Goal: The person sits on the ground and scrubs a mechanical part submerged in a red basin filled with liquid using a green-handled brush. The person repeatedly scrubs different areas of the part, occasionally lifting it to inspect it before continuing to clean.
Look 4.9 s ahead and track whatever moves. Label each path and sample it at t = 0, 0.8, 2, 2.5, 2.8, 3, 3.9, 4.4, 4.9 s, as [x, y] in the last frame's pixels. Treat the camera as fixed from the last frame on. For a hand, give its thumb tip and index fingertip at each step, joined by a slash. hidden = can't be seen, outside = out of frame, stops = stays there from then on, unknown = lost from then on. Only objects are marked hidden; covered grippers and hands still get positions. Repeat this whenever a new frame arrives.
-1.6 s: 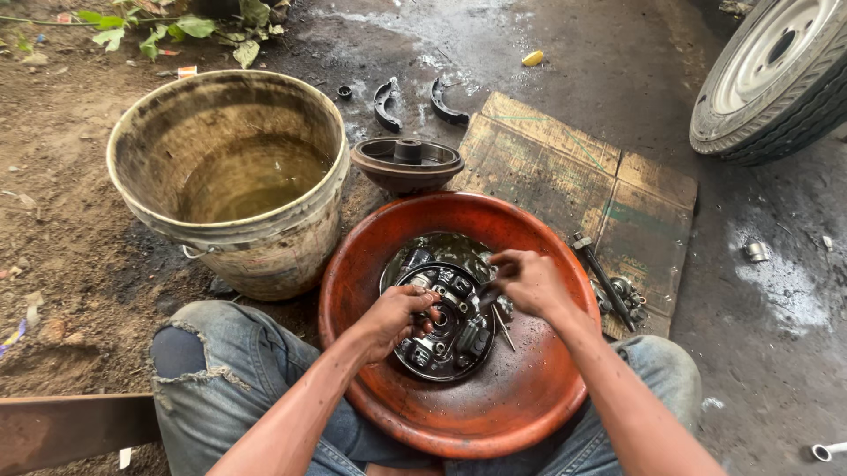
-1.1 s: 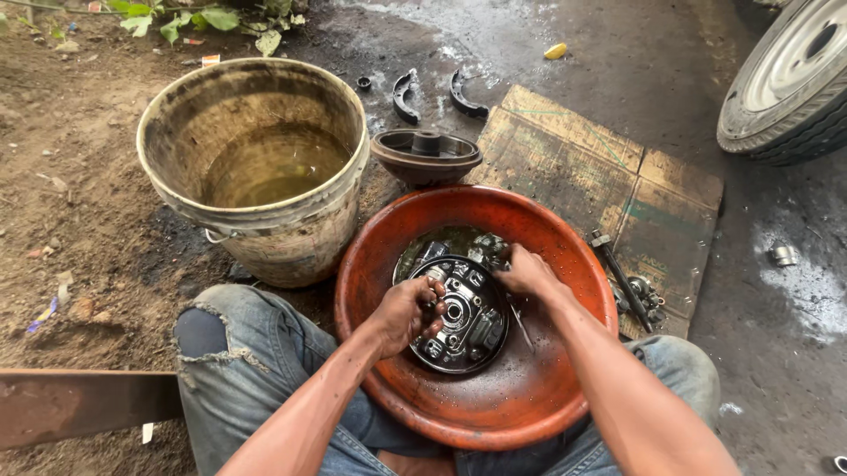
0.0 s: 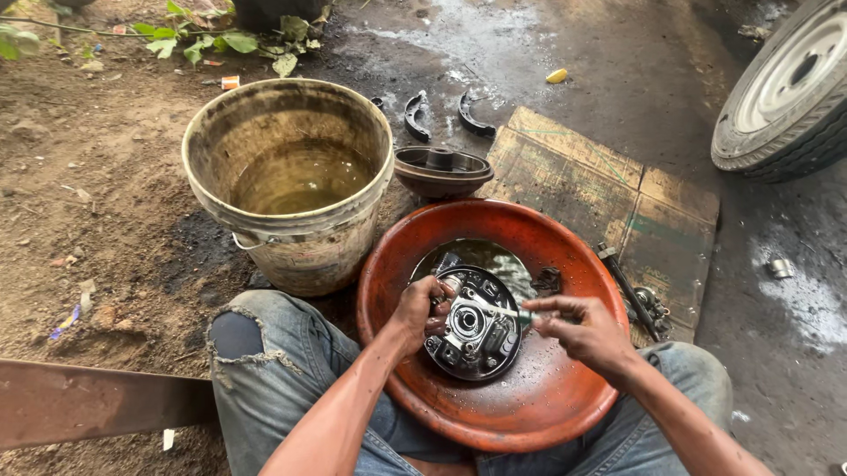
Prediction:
green-handled tool with thin metal shaft: [516, 315] [519, 316] [486, 318] [462, 315] [454, 316] [457, 316] [434, 309] [453, 279] [456, 293]
small metal brake piston: [439, 303] [446, 305] [440, 294] [429, 293] [425, 286] [427, 291] [419, 276] [444, 285] [448, 298]
left hand: [438, 291]/[448, 294] [446, 297]/[454, 303] [433, 280]/[445, 285] [421, 285]/[431, 288] [416, 280]/[428, 287] [418, 276]/[428, 287] [407, 270]/[422, 276] [440, 275]/[461, 285] [437, 274]/[456, 288]
right hand: [536, 323]/[525, 310] [513, 328]/[509, 311] [483, 324]/[481, 307] [469, 319]/[464, 311] [462, 329]/[451, 306] [456, 330]/[454, 324] [435, 319]/[431, 313] [454, 287]/[453, 280] [464, 302]/[461, 299]

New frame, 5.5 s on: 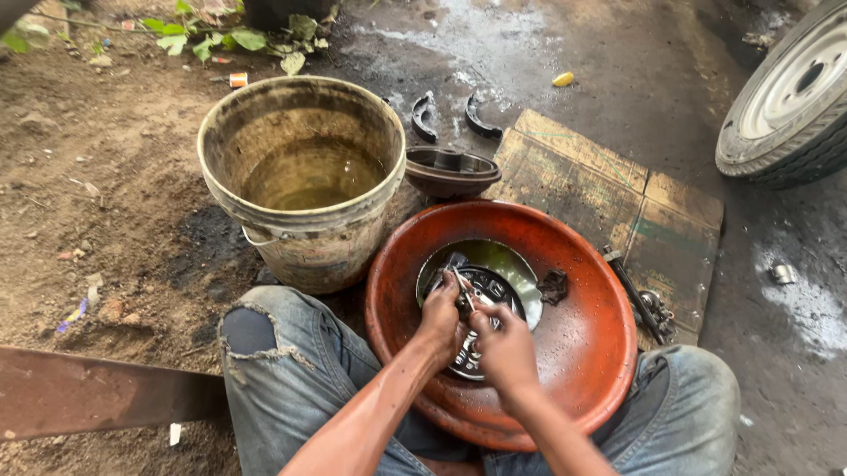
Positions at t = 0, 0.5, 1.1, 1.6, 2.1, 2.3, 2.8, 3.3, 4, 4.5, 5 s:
round black metal brake backing plate: [476, 321] [476, 321] [476, 321] [476, 321] [476, 321] [476, 321] [488, 322] [487, 313] [480, 317] [476, 326] [490, 339]
green-handled tool with thin metal shaft: [471, 304] [470, 309] [489, 317] [507, 317] [533, 331] [546, 329] [532, 283] [509, 293] [486, 304] [482, 309] [495, 313]
small metal brake piston: [463, 299] [458, 290] [473, 305] [489, 304] [496, 318] [503, 323] [496, 258] hidden hidden hidden hidden
left hand: [447, 279]/[466, 288] [444, 266]/[429, 270] [462, 270]/[474, 288] [487, 291]/[490, 312] [504, 329]/[496, 343] [511, 338]/[490, 349] [502, 266]/[487, 260] [486, 272]/[467, 260] [470, 273]/[453, 269] [449, 281]/[441, 282] [456, 302]/[448, 308]
right hand: [477, 318]/[472, 314] [471, 314]/[467, 311] [496, 327]/[485, 312] [512, 332]/[507, 313] [558, 357]/[545, 336] [562, 349]/[541, 324] [538, 289]/[529, 279] [511, 293]/[505, 293] [493, 314]/[487, 308] [491, 313]/[483, 313] [495, 318]/[492, 308]

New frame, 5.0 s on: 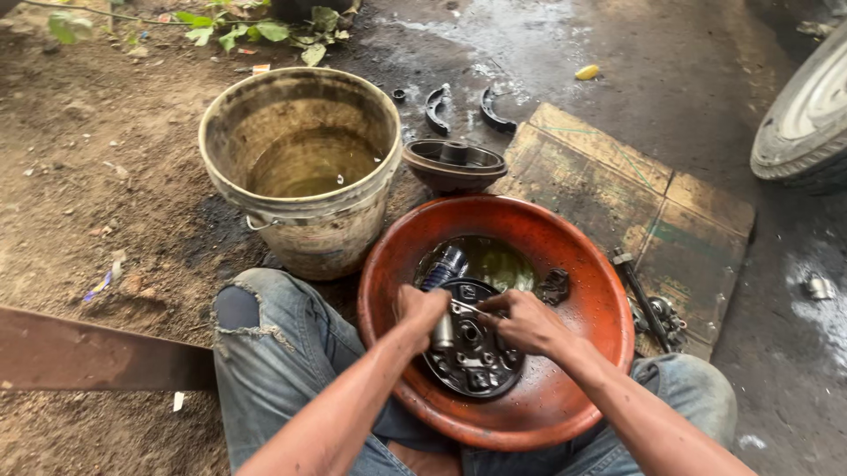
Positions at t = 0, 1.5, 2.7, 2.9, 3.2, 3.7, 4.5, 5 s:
round black metal brake backing plate: [472, 337] [479, 308] [474, 301] stops
green-handled tool with thin metal shaft: [482, 312] [489, 302] [475, 303] [475, 296] [469, 313] [475, 310] [519, 313] [489, 273]
small metal brake piston: hidden hidden hidden [444, 266] [447, 285] [457, 294] [479, 304] hidden
left hand: [445, 298]/[438, 304] [436, 331]/[432, 287] [462, 308]/[436, 272] [439, 258]/[450, 268] [433, 271]/[444, 272] [444, 276]/[464, 284] [487, 314]/[470, 328] [456, 272]/[449, 278]
right hand: [480, 317]/[480, 307] [488, 309]/[486, 299] [475, 307]/[475, 298] [473, 307]/[475, 296] [468, 321]/[468, 303] [477, 321]/[476, 302] [531, 328]/[526, 317] [491, 277]/[489, 270]

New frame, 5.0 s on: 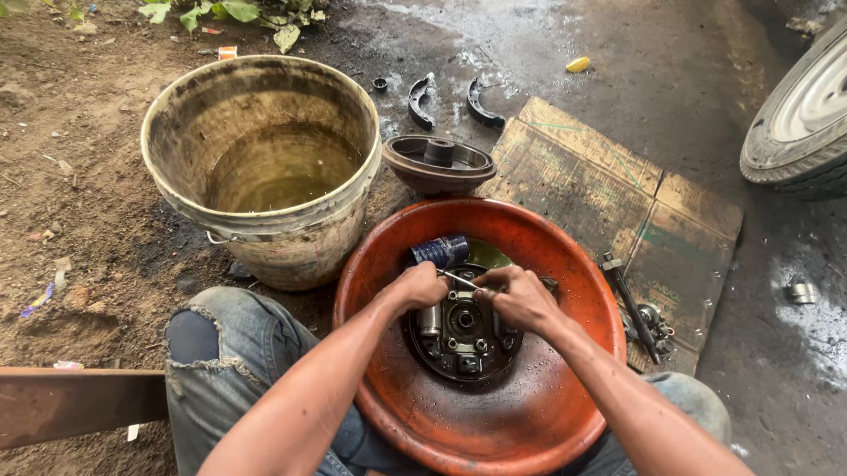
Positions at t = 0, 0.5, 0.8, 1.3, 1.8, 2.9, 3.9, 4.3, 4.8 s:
green-handled tool with thin metal shaft: [478, 288] [470, 297] [472, 305] [468, 313] [465, 312] [469, 301] [487, 272] [481, 287] [501, 292]
left hand: [442, 284]/[434, 289] [441, 289]/[426, 288] [440, 290]/[424, 290] [435, 299]/[424, 297] [429, 315]/[422, 309] [416, 348]/[411, 309] [441, 296]/[436, 294] [462, 297]/[403, 282] [433, 300]/[427, 269]
right hand: [479, 293]/[478, 284] [471, 300]/[469, 291] [472, 307]/[470, 299] [465, 318]/[466, 311] [466, 323]/[464, 308] [470, 307]/[469, 297] [492, 278]/[488, 278] [480, 290]/[481, 287] [507, 298]/[499, 294]

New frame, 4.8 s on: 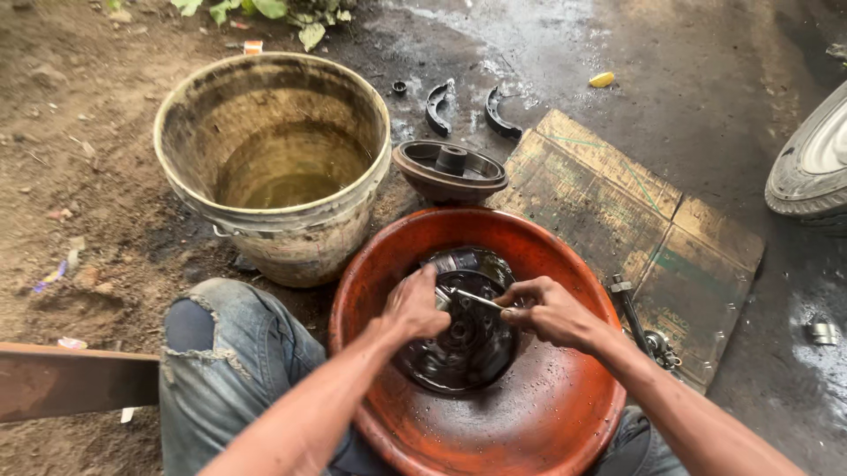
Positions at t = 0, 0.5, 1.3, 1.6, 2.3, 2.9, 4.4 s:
round black metal brake backing plate: [458, 332] [436, 332] [434, 329] [433, 329] [435, 338] stops
green-handled tool with thin metal shaft: [500, 308] [497, 335] [518, 329] [486, 281] [470, 281] [484, 284] [466, 312]
left hand: [432, 310]/[429, 278] [430, 303]/[443, 273] [425, 295]/[423, 276] [415, 308]/[438, 266] [408, 304]/[438, 274] [410, 307]/[454, 271] [435, 303]/[449, 276]
right hand: [506, 315]/[499, 310] [501, 343]/[491, 335] [500, 321]/[495, 327] [465, 291]/[466, 282] [454, 280]/[447, 284] [472, 286]/[468, 276] [484, 340]/[472, 319]

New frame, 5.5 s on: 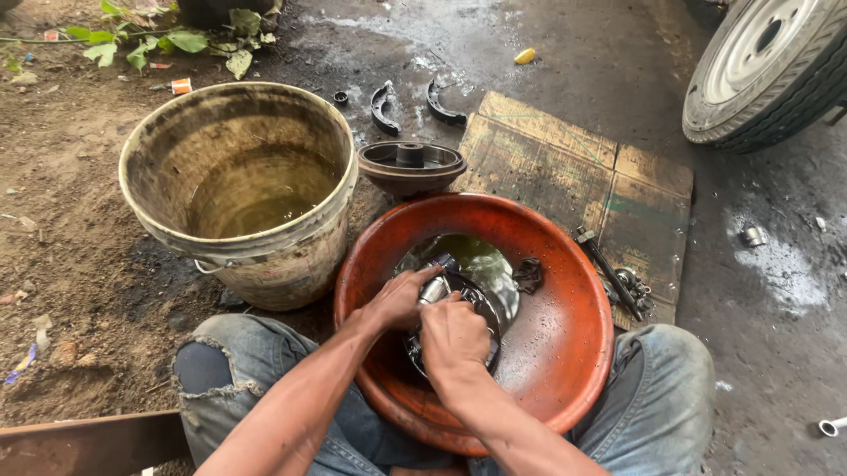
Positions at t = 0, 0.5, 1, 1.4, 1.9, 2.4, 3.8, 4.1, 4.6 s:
green-handled tool with thin metal shaft: [450, 292] [455, 299] hidden hidden hidden [443, 289] [436, 314] [442, 313] [465, 322]
small metal brake piston: hidden hidden hidden hidden hidden hidden [418, 287] [427, 290] [453, 308]
left hand: [442, 307]/[436, 265] [425, 303]/[440, 265] [425, 315]/[441, 270] [439, 298]/[431, 270] [427, 306]/[433, 267] [425, 299]/[431, 263] [401, 280]/[422, 283] [415, 286]/[433, 291] [445, 294]/[453, 311]
right hand: [446, 311]/[460, 305] [463, 309]/[452, 304] [435, 297]/[442, 292] [424, 311]/[437, 307] [418, 295]/[431, 292] [439, 321]/[447, 294] [438, 336]/[433, 300] [444, 328]/[443, 304] [468, 338]/[463, 304]

